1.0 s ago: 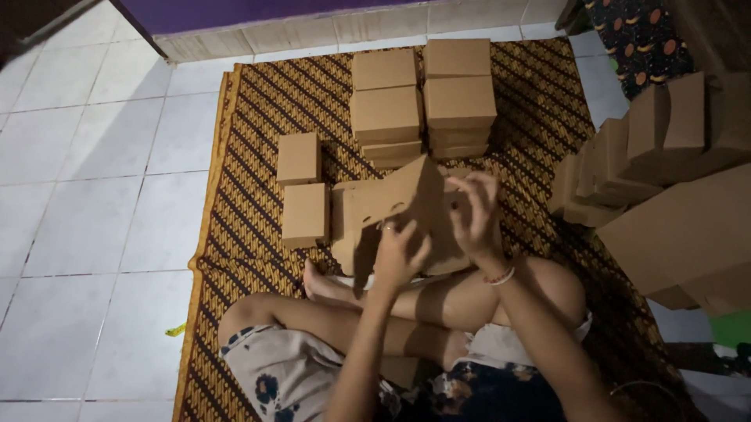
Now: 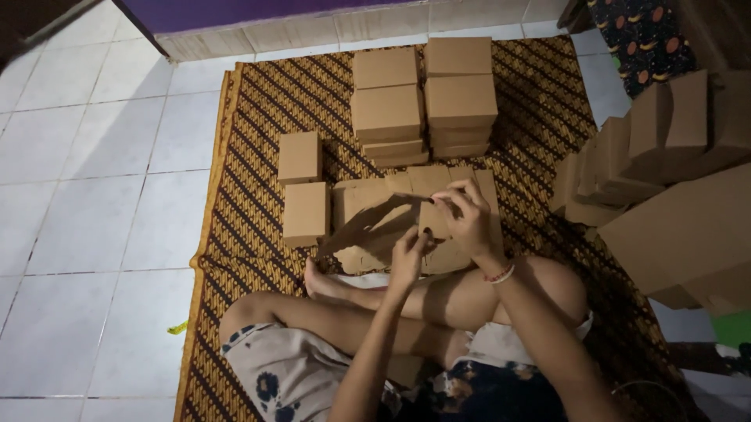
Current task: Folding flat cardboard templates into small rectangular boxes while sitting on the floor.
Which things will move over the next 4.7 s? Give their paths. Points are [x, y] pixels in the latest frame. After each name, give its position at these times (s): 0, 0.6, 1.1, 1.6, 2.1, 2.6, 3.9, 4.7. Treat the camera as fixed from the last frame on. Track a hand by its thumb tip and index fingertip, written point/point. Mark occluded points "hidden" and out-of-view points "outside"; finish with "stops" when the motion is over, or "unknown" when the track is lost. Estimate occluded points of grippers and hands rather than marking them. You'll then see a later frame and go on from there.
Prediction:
brown cardboard box template: [385, 223] [374, 216] [373, 217] [373, 216] [374, 211] [378, 205] [381, 203] [384, 202]
left hand: [426, 233]/[434, 235] [420, 219]/[421, 222] [417, 213]/[422, 212] [417, 211]/[418, 210] [423, 218]/[413, 217] [424, 216]/[414, 216] [412, 213]/[405, 209] [419, 219]/[415, 217]
right hand: [434, 198]/[436, 201] [432, 201]/[436, 204] [431, 204]/[435, 207] [433, 201]/[436, 204] [435, 199]/[441, 201] [432, 195]/[441, 203] [427, 201]/[426, 203] [425, 224]/[408, 202]

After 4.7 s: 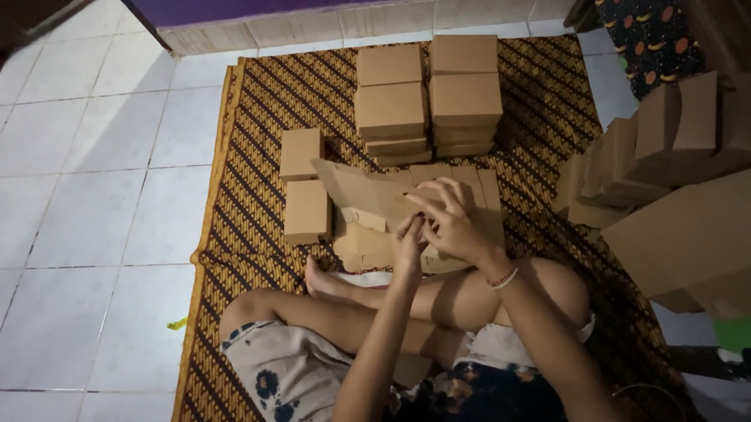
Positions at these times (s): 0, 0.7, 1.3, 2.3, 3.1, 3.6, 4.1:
brown cardboard box template: [385, 199] [386, 208] [383, 233] [394, 232] [392, 230] [388, 226] [385, 225]
left hand: [420, 216]/[416, 215] [417, 223]/[419, 223] [355, 214]/[367, 224] [423, 240]/[415, 221] [414, 243]/[420, 217] [411, 236]/[412, 214] [407, 237]/[404, 220]
right hand: [426, 221]/[409, 199] [427, 223]/[420, 215] [410, 224]/[406, 223] [429, 203]/[433, 202] [424, 203]/[429, 202] [425, 206]/[426, 206] [414, 225]/[412, 207]

